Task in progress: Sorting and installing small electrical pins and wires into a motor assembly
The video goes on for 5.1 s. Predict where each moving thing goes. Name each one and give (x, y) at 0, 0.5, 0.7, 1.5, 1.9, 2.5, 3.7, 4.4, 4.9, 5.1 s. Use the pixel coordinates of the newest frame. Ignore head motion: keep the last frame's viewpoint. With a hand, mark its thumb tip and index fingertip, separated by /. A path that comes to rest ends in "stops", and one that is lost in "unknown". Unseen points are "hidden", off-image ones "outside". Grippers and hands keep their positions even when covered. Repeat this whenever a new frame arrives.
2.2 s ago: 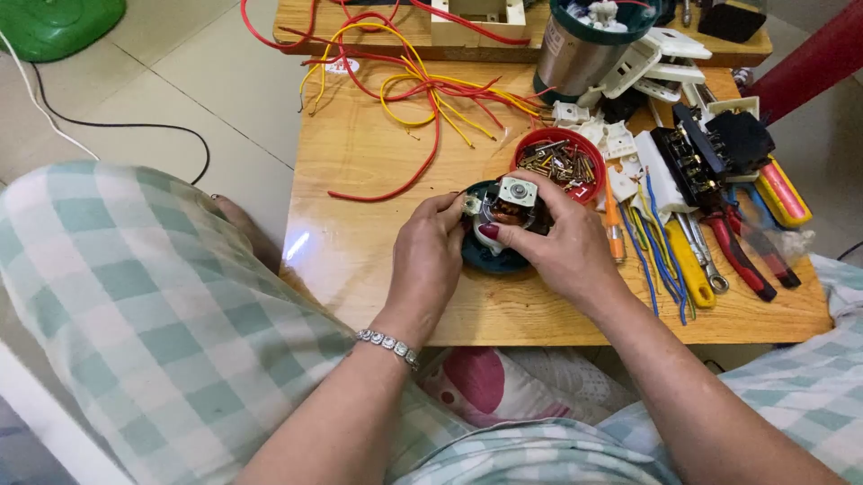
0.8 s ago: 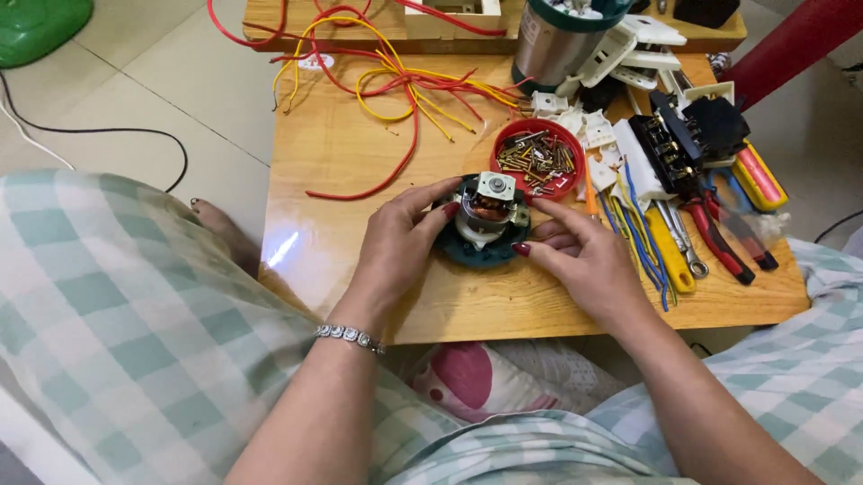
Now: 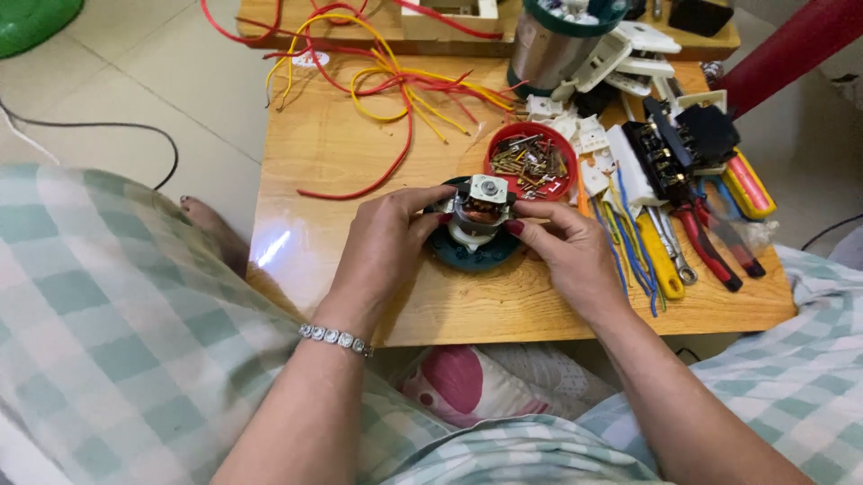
electric motor on round green base: (477, 221) (477, 214) (478, 213) (466, 202) (465, 198) (467, 196) (458, 198) stops
left hand: (440, 226)/(456, 191) (441, 242)/(460, 171) (491, 259)/(471, 163) (472, 223)/(451, 154) (476, 222)/(453, 154) (493, 212)/(449, 151) (529, 215)/(526, 210) (531, 217)/(529, 214) (524, 215)/(524, 214) (523, 211)/(525, 214)
right hand: (510, 228)/(514, 206) (527, 211)/(529, 182) (535, 209)/(535, 181) (568, 209)/(558, 191) (543, 189)/(543, 188) (557, 180)/(554, 185) (550, 201)/(544, 206) (547, 213)/(549, 200) (541, 214)/(546, 205) (544, 207)/(547, 201)

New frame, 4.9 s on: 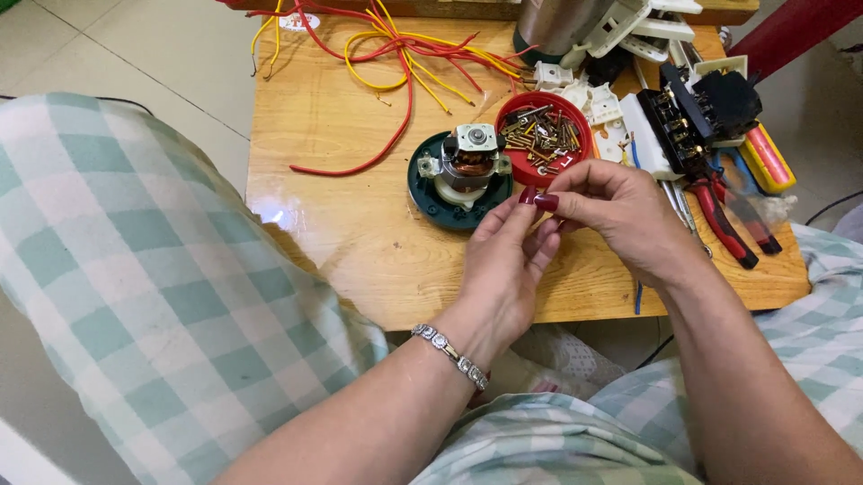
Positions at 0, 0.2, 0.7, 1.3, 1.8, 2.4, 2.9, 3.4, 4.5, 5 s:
small silver screw: (538, 191) (540, 190) (543, 185) (540, 184) (544, 176) (517, 155) stops
left hand: (527, 199)/(526, 199) (526, 195)/(526, 199) (517, 190)/(532, 190) (503, 186)/(531, 180) (503, 187)/(527, 178) (521, 197)/(531, 196) (541, 212)/(547, 209) stops
right hand: (544, 198)/(549, 189) (548, 191)/(549, 186) (552, 195)/(551, 182) (555, 198)/(548, 176) (562, 182)/(555, 168) (527, 155)/(527, 144) (526, 161)/(524, 147) stops

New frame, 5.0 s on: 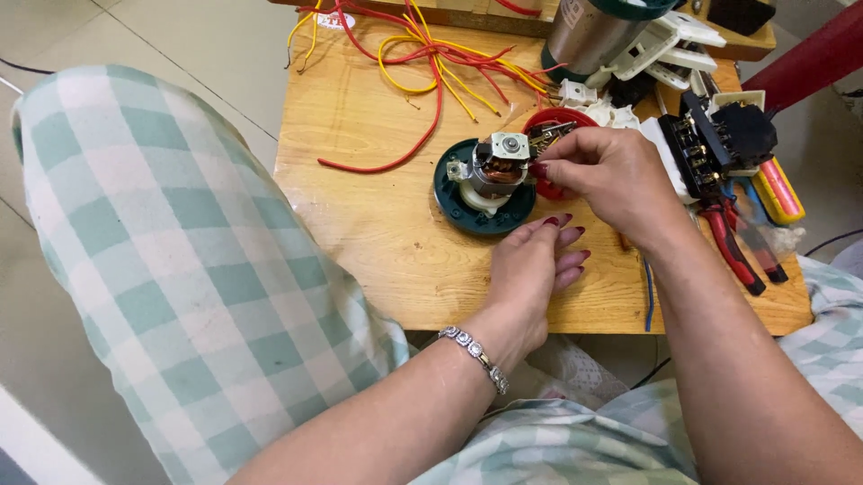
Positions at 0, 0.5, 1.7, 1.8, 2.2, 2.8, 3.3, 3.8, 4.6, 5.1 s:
left hand: (553, 222)/(560, 219) (552, 223)/(559, 220) (552, 226)/(561, 223) (551, 224)/(562, 221) (554, 223)/(562, 222) (554, 222)/(561, 222) (555, 224)/(563, 223) (573, 221)/(579, 213) (565, 233)/(568, 226) (565, 231)/(569, 224)
right hand: (549, 173)/(545, 161) (562, 172)/(552, 152) (539, 179)/(539, 161) (541, 182)/(540, 164) (539, 182)/(540, 158) (540, 178)/(537, 160) (538, 180)/(536, 163) (571, 172)/(567, 153) (584, 190)/(579, 187) (575, 179)/(572, 176)

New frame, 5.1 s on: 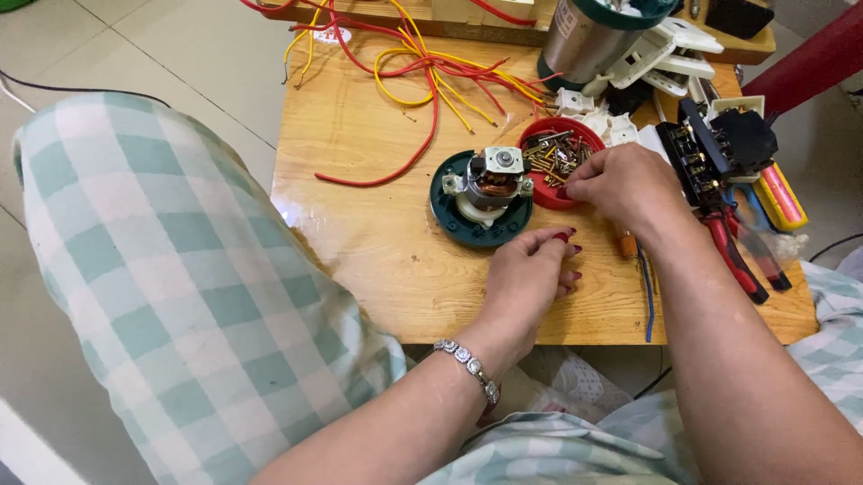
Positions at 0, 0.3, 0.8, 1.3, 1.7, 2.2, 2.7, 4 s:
small silver washer: hidden hidden hidden hidden (578, 181) (568, 242) (579, 254) (471, 281)
left hand: (563, 241)/(567, 232) (563, 242)/(569, 233) (565, 242)/(572, 233) (566, 241)/(571, 233) (565, 244)/(572, 236) (553, 241)/(554, 236) (568, 248)/(569, 238) (463, 268)/(480, 274)
right hand: (573, 187)/(570, 184) (570, 189)/(570, 186) (580, 192)/(574, 189) (567, 193)/(569, 194) (593, 182)/(588, 185) (594, 218)/(584, 225) (576, 189)/(585, 193) (551, 216)/(543, 220)

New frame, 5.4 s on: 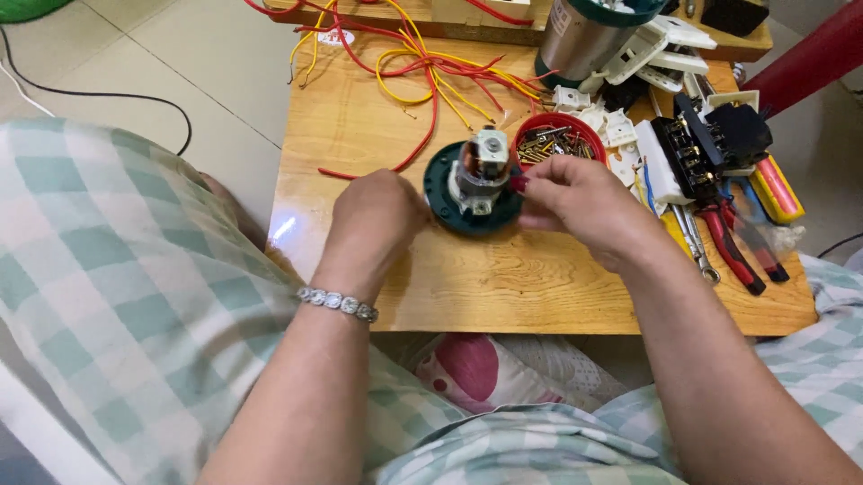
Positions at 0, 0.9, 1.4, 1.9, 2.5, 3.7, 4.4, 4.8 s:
electric motor on round green base: (476, 181) (464, 163) (464, 163) (464, 163) (464, 163) (464, 163) (464, 169) (460, 170)
small silver washer: hidden (464, 207) (473, 209) (482, 200) (495, 200) (495, 203) (498, 194) (476, 196)
left hand: (411, 217)/(413, 200) (448, 208)/(447, 188) (460, 209)/(462, 191) (468, 207)/(471, 188) (480, 199)/(478, 187) (485, 205)/(484, 192) (449, 206)/(455, 203) (451, 214)/(450, 203)
right hand: (527, 186)/(521, 189) (485, 210)/(483, 198) (481, 214)/(482, 202) (487, 207)/(493, 189) (495, 204)/(505, 190) (505, 208)/(512, 195) (512, 195)/(515, 192) (492, 197)/(496, 196)

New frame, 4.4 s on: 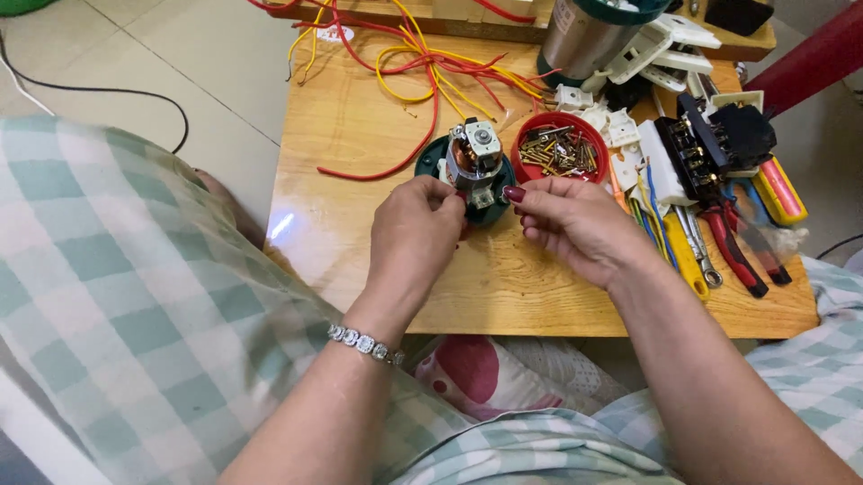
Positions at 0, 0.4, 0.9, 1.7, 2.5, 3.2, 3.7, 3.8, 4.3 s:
small silver washer: (503, 195) (480, 197) stops
left hand: (453, 207)/(458, 204) (455, 215)/(453, 204) (457, 217)/(458, 202) (468, 224)/(463, 202) (465, 223)/(468, 207) (470, 224)/(470, 206) stops
right hand: (516, 196)/(520, 194) (496, 198)/(500, 197) (497, 193)/(501, 196) (499, 191)/(501, 194) (501, 192)/(501, 196) (491, 195)/(498, 196) (491, 194)/(498, 196) (492, 193)/(499, 195) (503, 187)/(507, 183)

